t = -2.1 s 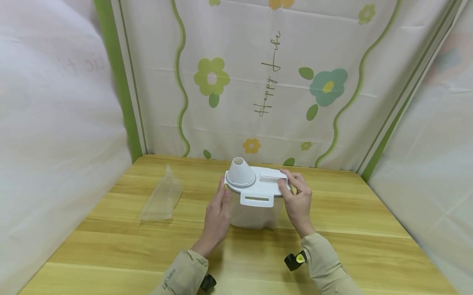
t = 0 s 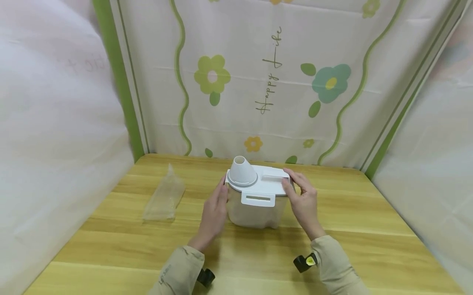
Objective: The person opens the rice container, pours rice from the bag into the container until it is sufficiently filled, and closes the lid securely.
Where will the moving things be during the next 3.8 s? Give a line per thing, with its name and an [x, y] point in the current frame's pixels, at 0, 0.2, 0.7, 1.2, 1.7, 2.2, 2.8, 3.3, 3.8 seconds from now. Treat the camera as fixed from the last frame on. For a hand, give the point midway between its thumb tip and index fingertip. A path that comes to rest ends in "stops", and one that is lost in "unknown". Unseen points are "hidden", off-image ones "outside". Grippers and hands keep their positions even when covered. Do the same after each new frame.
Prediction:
left hand: [226, 181] [228, 177] [240, 174] stops
right hand: [285, 176] [290, 178] [293, 185] [293, 187] [292, 188] [292, 188] [293, 189] [292, 189] [291, 186]

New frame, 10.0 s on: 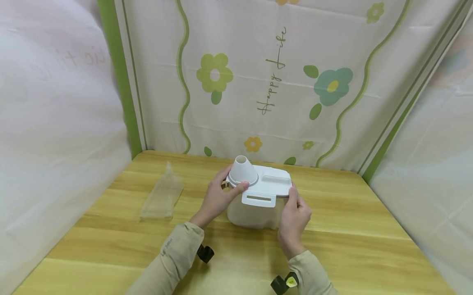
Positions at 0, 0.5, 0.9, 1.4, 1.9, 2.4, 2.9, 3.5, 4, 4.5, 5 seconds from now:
left hand: [243, 175] [235, 174] [230, 178] [235, 176] [235, 175] [235, 174] [237, 173] [236, 171] [237, 167] stops
right hand: [291, 187] [290, 179] [284, 175] [282, 175] [285, 170] [285, 171] [289, 175] [291, 183] [293, 189] [290, 193] [288, 197]

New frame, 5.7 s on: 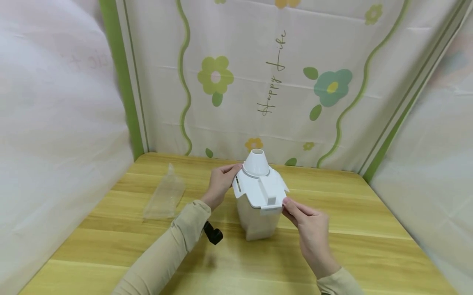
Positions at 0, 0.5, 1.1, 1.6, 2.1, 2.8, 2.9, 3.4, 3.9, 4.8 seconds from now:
left hand: [242, 166] [242, 165] [243, 165] [243, 165] [243, 166] [241, 166] [240, 167] [232, 179] [228, 186] [229, 194]
right hand: [286, 200] [279, 205] [279, 206] [279, 205] [280, 205] [279, 206] [280, 206] [280, 201] [278, 202] [278, 206]

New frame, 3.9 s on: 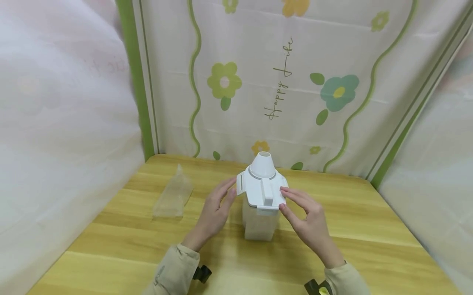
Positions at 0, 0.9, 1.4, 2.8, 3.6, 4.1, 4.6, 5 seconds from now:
left hand: [235, 185] [235, 194] [239, 196] [245, 196] stops

